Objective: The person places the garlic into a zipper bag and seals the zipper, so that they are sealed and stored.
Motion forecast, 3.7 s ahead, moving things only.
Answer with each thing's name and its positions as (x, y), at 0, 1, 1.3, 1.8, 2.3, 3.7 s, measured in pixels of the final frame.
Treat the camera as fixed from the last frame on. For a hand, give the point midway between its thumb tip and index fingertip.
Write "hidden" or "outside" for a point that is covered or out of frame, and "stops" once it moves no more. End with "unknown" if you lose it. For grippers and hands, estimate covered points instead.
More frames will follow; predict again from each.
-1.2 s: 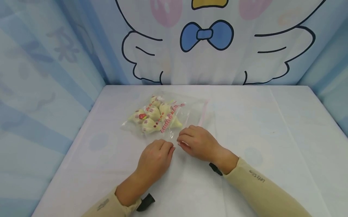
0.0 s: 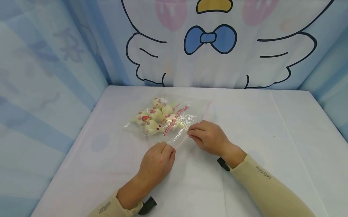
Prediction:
left hand: (174, 151) (173, 152) (173, 153) (172, 154) (172, 154) (172, 158)
right hand: (190, 135) (196, 126) (199, 123) (202, 120) (206, 117) (212, 110)

